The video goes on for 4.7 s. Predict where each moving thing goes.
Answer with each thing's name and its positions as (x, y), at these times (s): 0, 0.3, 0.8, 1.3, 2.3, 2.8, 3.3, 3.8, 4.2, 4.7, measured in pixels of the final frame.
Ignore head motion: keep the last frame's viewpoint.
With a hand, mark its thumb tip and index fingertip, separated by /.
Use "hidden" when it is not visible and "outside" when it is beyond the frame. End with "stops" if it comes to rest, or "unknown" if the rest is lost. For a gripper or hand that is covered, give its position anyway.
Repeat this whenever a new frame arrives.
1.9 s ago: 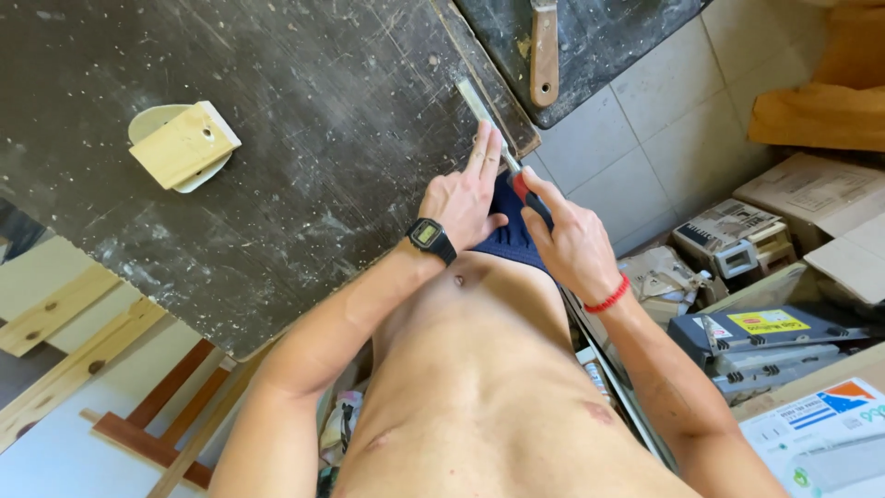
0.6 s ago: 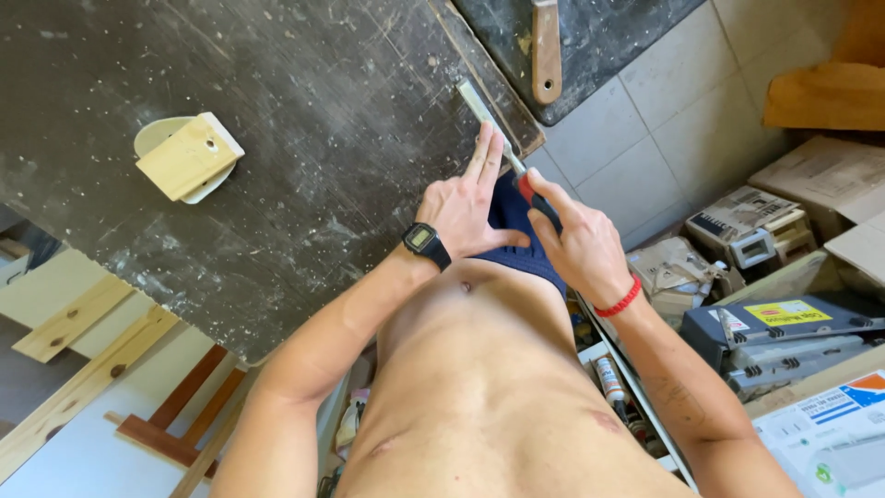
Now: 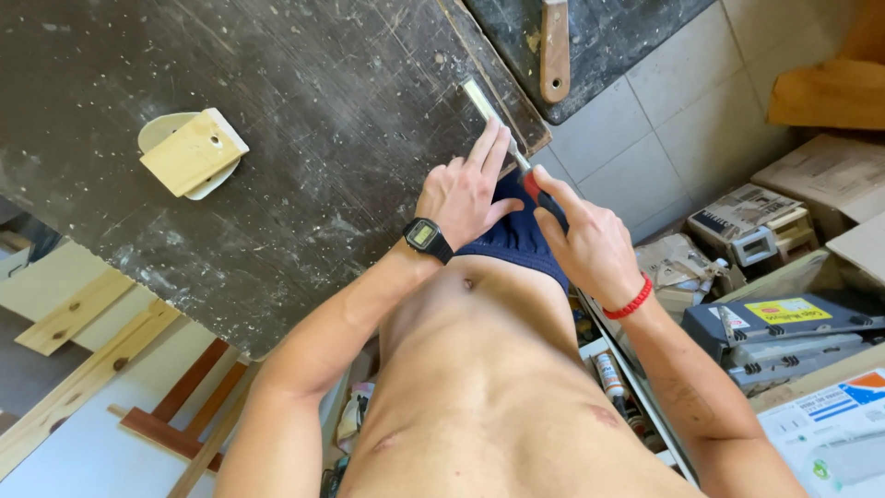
chisel with red and black handle: (516, 155) (512, 150) (512, 148) (513, 148) (513, 147) (510, 150) (499, 158) (495, 163) (499, 155) (505, 158)
left hand: (522, 208)/(504, 127) (517, 209)/(501, 127) (515, 212)/(502, 126) (513, 207)/(501, 123) (509, 207)/(501, 125) (508, 209)/(500, 131) (490, 213)/(491, 134) (487, 220)/(482, 138) (492, 214)/(485, 128) (496, 219)/(494, 133)
right hand: (542, 213)/(533, 171) (539, 210)/(533, 167) (537, 211)/(531, 167) (538, 208)/(533, 162) (542, 209)/(536, 165) (535, 216)/(530, 174) (516, 224)/(515, 184) (512, 227)/(512, 188) (518, 216)/(518, 179) (523, 220)/(522, 181)

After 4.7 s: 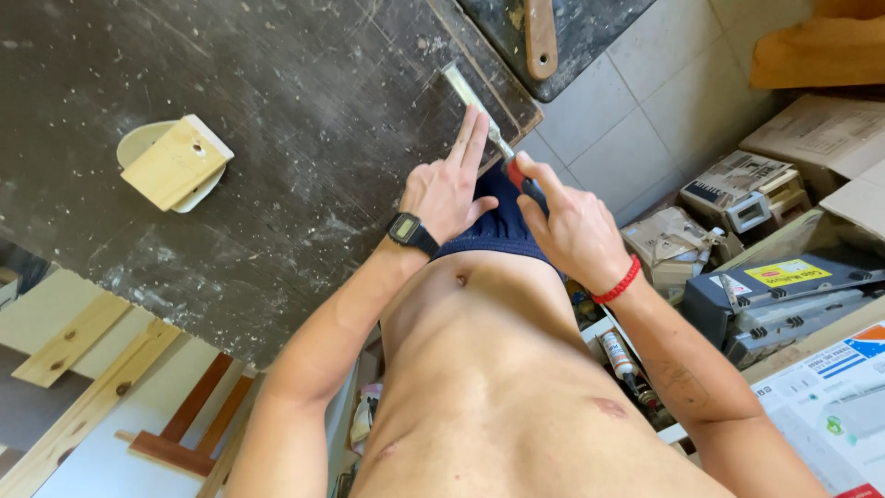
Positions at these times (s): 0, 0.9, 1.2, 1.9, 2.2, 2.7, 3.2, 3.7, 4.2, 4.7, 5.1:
chisel with red and black handle: (498, 140) (503, 125) (506, 121) (526, 118) (522, 112) (532, 122) (523, 107) (514, 104) (514, 105) (520, 112) (514, 102)
left hand: (493, 205)/(484, 115) (504, 186)/(483, 95) (509, 187)/(486, 94) (535, 191)/(509, 93) (544, 180)/(506, 89) (541, 198)/(515, 101) (556, 173)/(503, 90) (544, 170)/(495, 83) (552, 174)/(499, 83) (558, 184)/(499, 90) (548, 174)/(494, 82)
right hand: (523, 202)/(518, 162) (537, 182)/(529, 149) (542, 178)/(536, 147) (555, 174)/(547, 139) (554, 169)/(547, 137) (571, 176)/(558, 142) (562, 166)/(556, 134) (554, 163)/(548, 132) (549, 162)/(543, 135) (556, 170)/(549, 143) (553, 163)/(546, 129)

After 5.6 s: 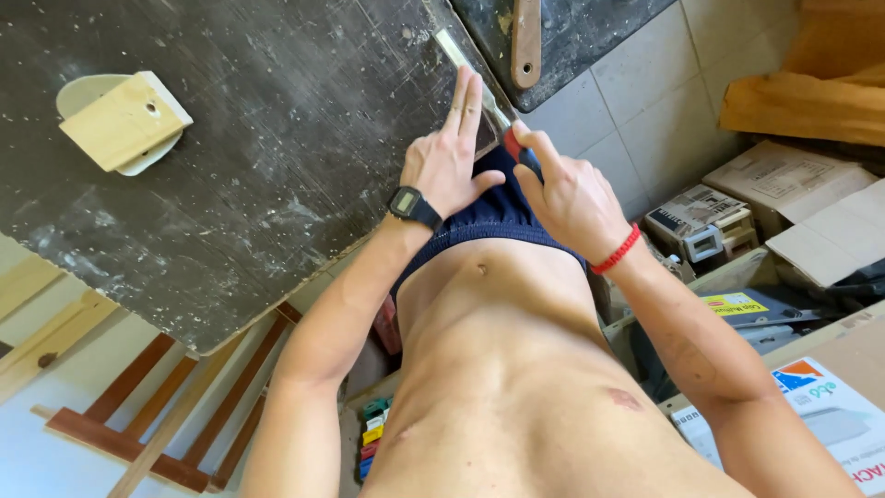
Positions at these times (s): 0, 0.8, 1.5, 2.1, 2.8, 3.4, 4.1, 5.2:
chisel with red and black handle: (491, 107) (497, 110) (502, 124) (497, 115) (491, 103) (507, 64) (425, 148) (378, 113)
left hand: (524, 177)/(473, 76) (510, 182)/(477, 86) (521, 191)/(481, 100) (513, 191)/(482, 89) (506, 171)/(471, 78) (509, 170)/(494, 135) (482, 230)/(466, 136) (438, 160)/(477, 112)
right hand: (521, 168)/(520, 139) (528, 172)/(527, 143) (540, 180)/(536, 153) (530, 180)/(526, 142) (531, 167)/(526, 133) (567, 156)/(560, 80) (482, 211)/(476, 168) (417, 176)/(439, 208)

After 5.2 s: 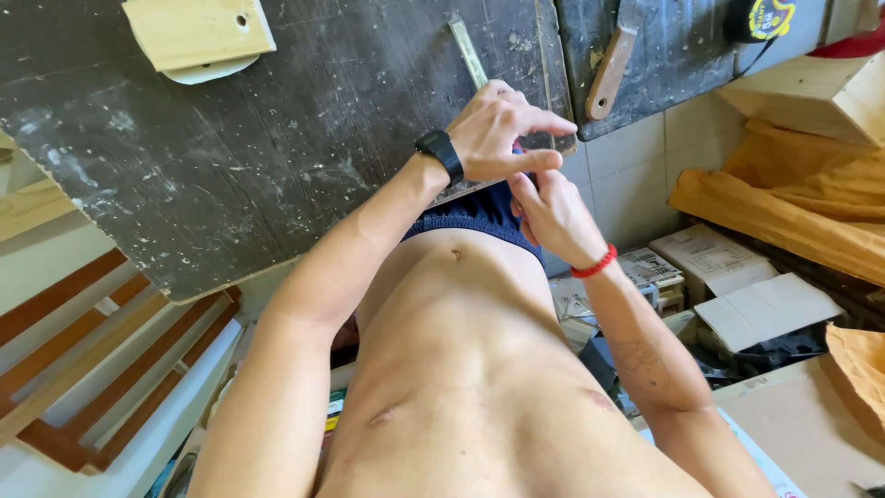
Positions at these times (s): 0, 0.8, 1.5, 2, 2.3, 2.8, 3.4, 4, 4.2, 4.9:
chisel with red and black handle: (495, 105) (500, 94) (498, 85) (499, 91) (495, 86) (495, 90) (499, 85) (522, 139) (512, 147) (509, 61)
left hand: (555, 161)/(572, 131) (570, 151)/(583, 125) (569, 142)/(573, 125) (563, 141)/(574, 136) (570, 142)/(573, 124) (569, 152)/(571, 130) (568, 144)/(573, 126) (468, 60)/(463, 62) (442, 57)/(444, 77) (514, 103)/(515, 51)
right hand: (513, 172)/(522, 206) (532, 160)/(523, 173) (520, 157)/(524, 193) (528, 158)/(536, 189) (519, 158)/(522, 199) (524, 166)/(511, 173) (521, 151)/(527, 187) (567, 196)/(555, 163) (566, 202)/(553, 166) (520, 147)/(539, 87)

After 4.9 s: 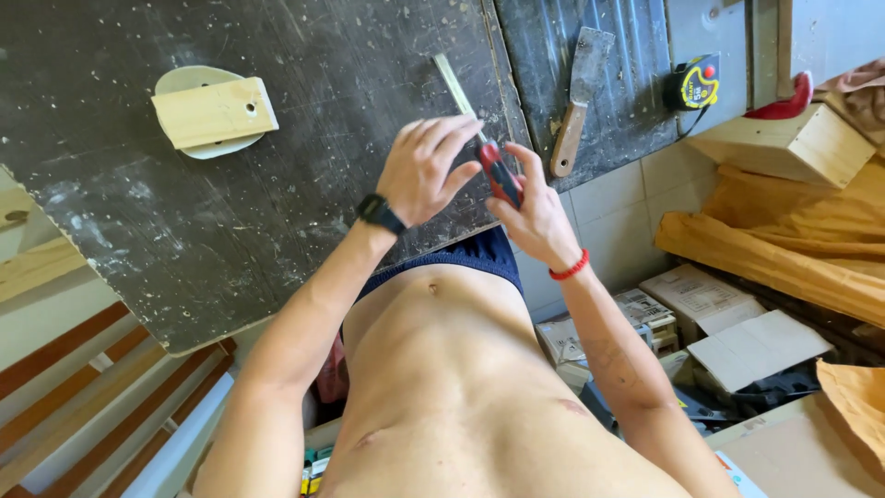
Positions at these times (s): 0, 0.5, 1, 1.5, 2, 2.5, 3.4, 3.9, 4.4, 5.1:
chisel with red and black handle: (478, 133) (441, 93) (438, 83) (442, 73) (442, 69) (446, 67) (452, 71) (449, 65) (443, 98) (436, 102)
left hand: (483, 167)/(483, 125) (483, 103)/(505, 95) (485, 89)/(502, 105) (495, 84)/(483, 116) (493, 77)/(490, 104) (494, 75)/(492, 106) (499, 75)/(494, 109) (503, 70)/(495, 100) (484, 99)/(489, 125) (478, 99)/(481, 131)
right hand: (492, 203)/(506, 153) (459, 166)/(459, 136) (460, 154)/(459, 121) (466, 145)/(468, 104) (466, 137)/(467, 95) (472, 133)/(475, 102) (476, 137)/(481, 117) (480, 132)/(477, 87) (467, 160)/(474, 121) (464, 162)/(467, 135)

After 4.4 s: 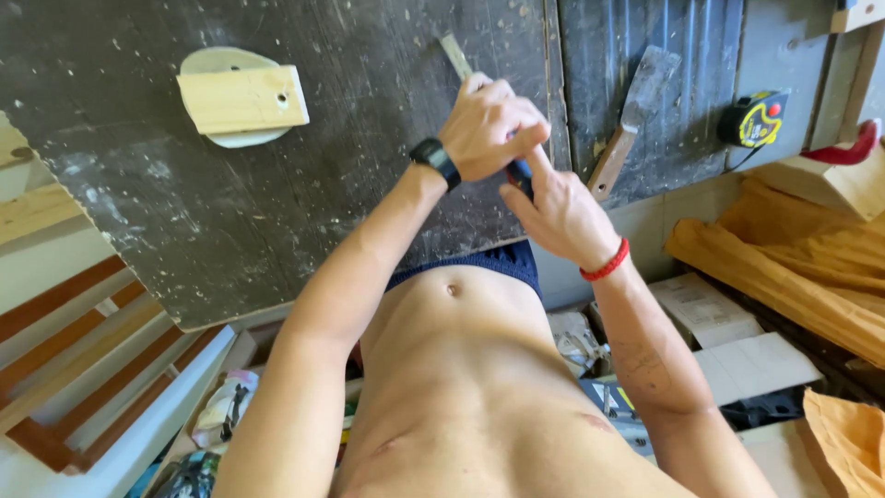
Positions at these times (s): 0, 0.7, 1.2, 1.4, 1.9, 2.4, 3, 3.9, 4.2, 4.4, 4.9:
chisel with red and black handle: (491, 118) (483, 122) (485, 118) (485, 113) (486, 100) (486, 109) (481, 103) (474, 96) (472, 93) (464, 78) (469, 87)
left hand: (540, 135)/(533, 147) (532, 134)/(523, 152) (536, 132)/(515, 151) (536, 130)/(517, 145) (542, 117)/(519, 136) (538, 124)/(519, 144) (539, 115)/(516, 137) (530, 102)/(506, 126) (523, 95)/(512, 124) (523, 86)/(502, 111) (522, 94)/(505, 119)
right hand: (508, 188)/(519, 145) (504, 190)/(511, 159) (506, 187)/(513, 159) (506, 183)/(511, 156) (505, 174)/(511, 145) (502, 179)/(512, 131) (496, 179)/(508, 165) (490, 170)/(497, 147) (485, 168)/(496, 142) (482, 157)/(492, 151) (483, 163)/(491, 138)

